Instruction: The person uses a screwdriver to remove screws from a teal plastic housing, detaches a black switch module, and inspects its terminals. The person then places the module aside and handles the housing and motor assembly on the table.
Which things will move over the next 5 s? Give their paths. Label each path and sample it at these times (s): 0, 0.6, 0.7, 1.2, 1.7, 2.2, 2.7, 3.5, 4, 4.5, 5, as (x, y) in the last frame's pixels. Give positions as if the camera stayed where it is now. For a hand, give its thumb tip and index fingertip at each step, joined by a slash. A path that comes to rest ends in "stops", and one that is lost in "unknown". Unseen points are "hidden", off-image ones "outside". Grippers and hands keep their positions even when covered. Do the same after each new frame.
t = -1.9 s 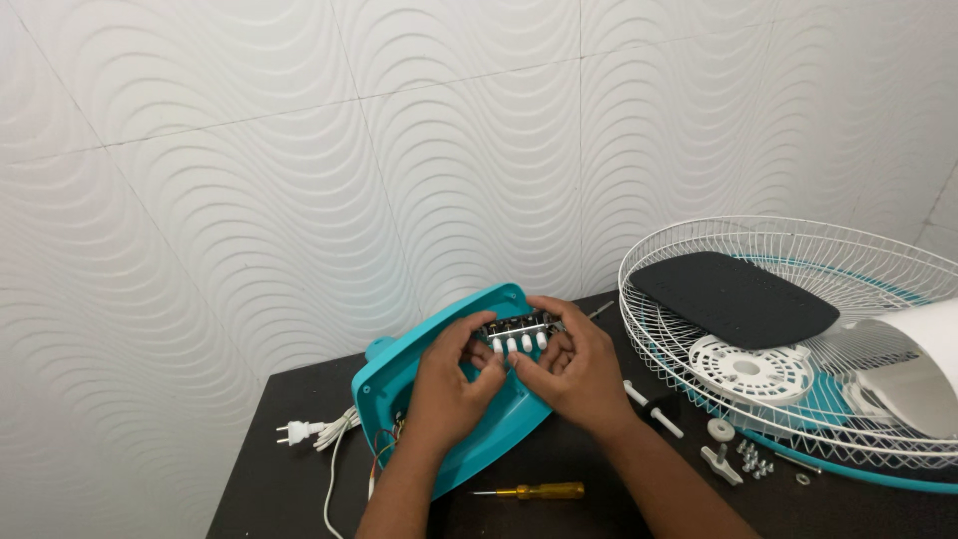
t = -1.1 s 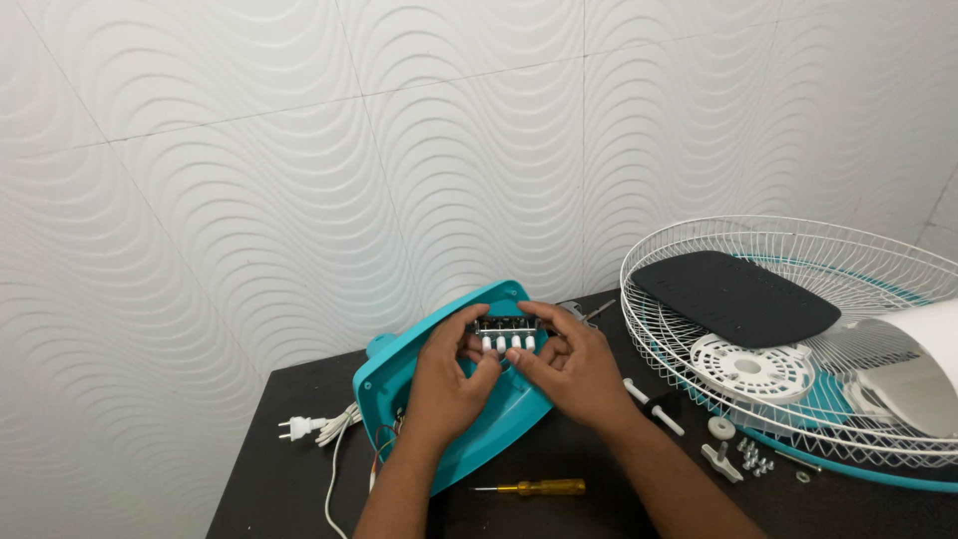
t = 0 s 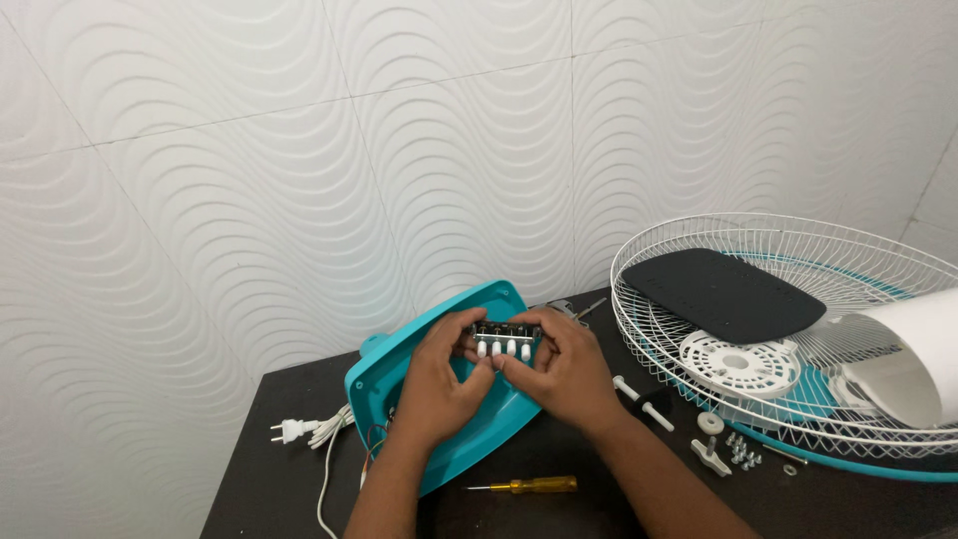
right hand: (500, 361)/(512, 328) (507, 356)/(514, 308) (505, 355)/(516, 311) (505, 358)/(519, 307) (512, 353)/(513, 308) (501, 350)/(519, 316) (506, 344)/(509, 316) stops

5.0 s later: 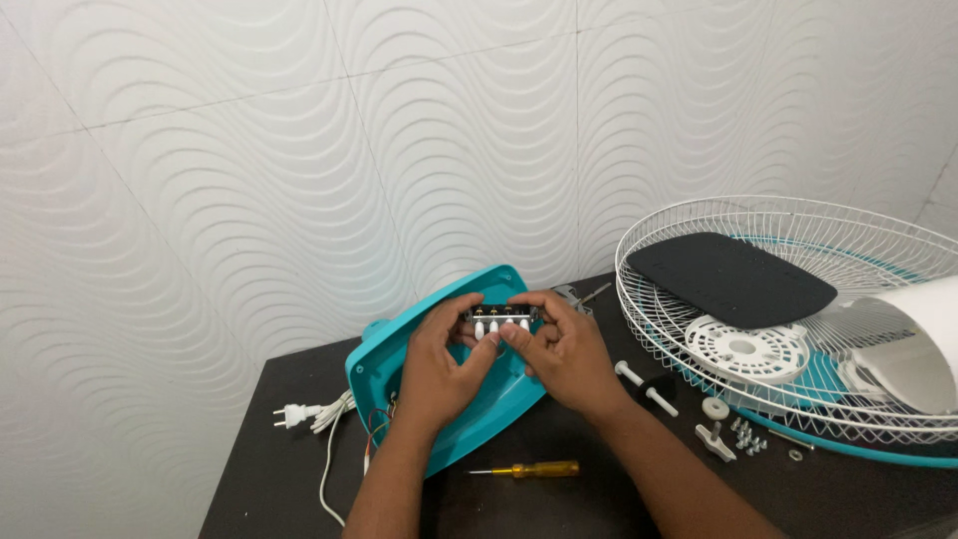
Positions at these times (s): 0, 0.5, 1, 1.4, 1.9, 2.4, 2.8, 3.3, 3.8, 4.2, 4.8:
right hand: (505, 330)/(512, 309) (504, 331)/(511, 309) (507, 340)/(510, 313) (510, 339)/(516, 314) (507, 339)/(510, 310) (507, 339)/(511, 309) (506, 347)/(510, 308) (516, 343)/(510, 307) (529, 340)/(511, 303) (534, 332)/(512, 309) (536, 324)/(520, 293)

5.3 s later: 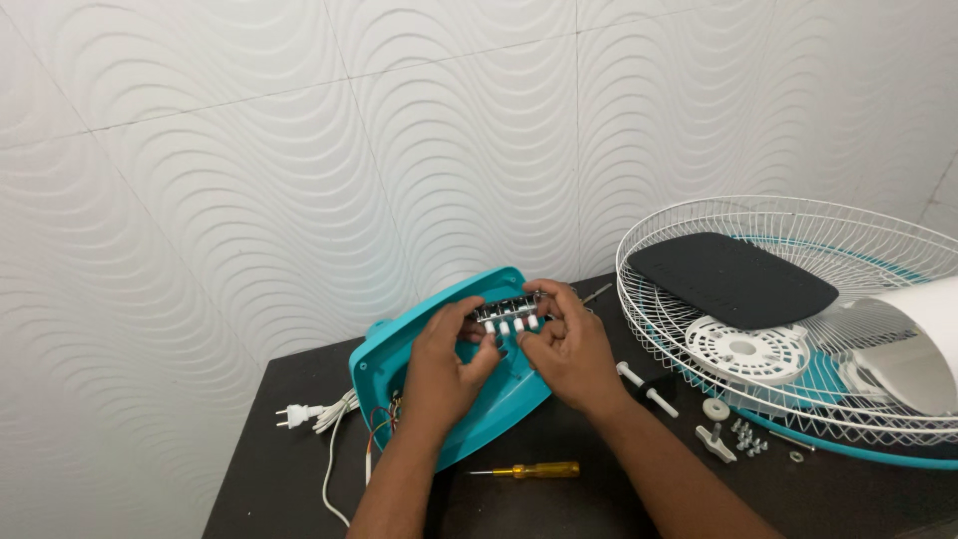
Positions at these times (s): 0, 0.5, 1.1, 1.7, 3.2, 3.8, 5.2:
right hand: (523, 339)/(526, 292) (518, 340)/(523, 294) (527, 334)/(520, 295) (519, 346)/(529, 276) (536, 333)/(521, 290) (528, 339)/(519, 292) (504, 342)/(517, 288)

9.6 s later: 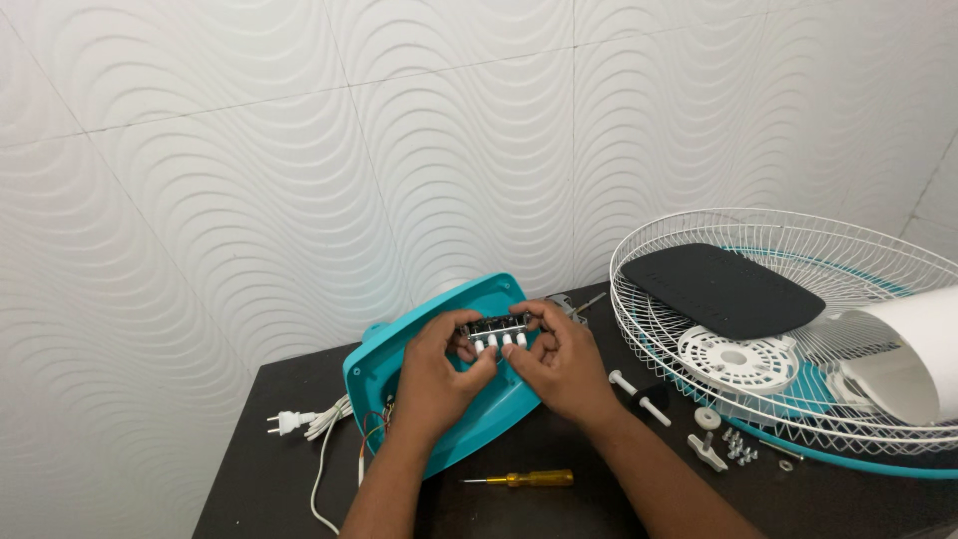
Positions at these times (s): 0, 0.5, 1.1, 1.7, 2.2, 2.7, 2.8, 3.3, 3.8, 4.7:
black switch module with white buttons: (497, 331) (499, 328) (499, 334) (502, 338) (508, 333) (513, 335) (511, 335) (498, 334) (519, 328) (605, 510)
left hand: (491, 352)/(479, 316) (492, 350)/(479, 314) (478, 356)/(481, 310) (484, 353)/(487, 314) (479, 354)/(485, 314) (485, 350)/(494, 322) (485, 352)/(493, 324) (477, 349)/(481, 328) (481, 355)/(480, 334) (484, 341)/(495, 334)
right hand: (508, 349)/(511, 311) (508, 347)/(517, 312) (533, 350)/(512, 306) (519, 348)/(516, 318) (522, 331)/(529, 305) (526, 322)/(534, 296) (524, 321)/(534, 296) (516, 313)/(531, 313) (506, 323)/(527, 289) (595, 509)/(611, 431)

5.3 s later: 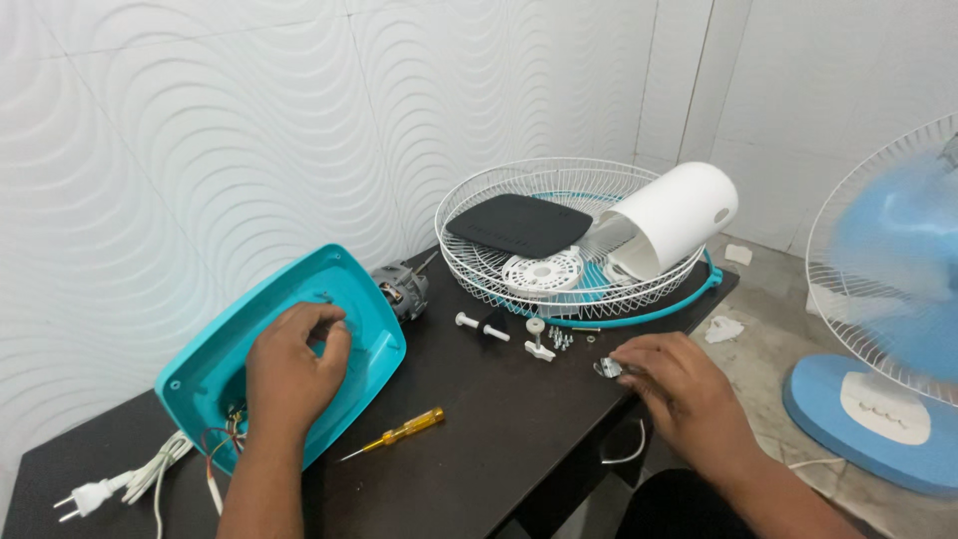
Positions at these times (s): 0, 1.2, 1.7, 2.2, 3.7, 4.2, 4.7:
black switch module with white buttons: (614, 367) (586, 340) (586, 340) (586, 340) (586, 340) hidden hidden
left hand: (339, 324)/(338, 313) (380, 322)/(368, 320) (240, 295)/(158, 267) (312, 298)/(294, 274) (272, 295)/(277, 292) stops
right hand: (624, 384)/(622, 357) (508, 425)/(516, 414) (400, 233)/(389, 228) (386, 256)/(377, 262) (378, 265)/(380, 263) (379, 267)/(378, 272) (379, 269)/(378, 274)

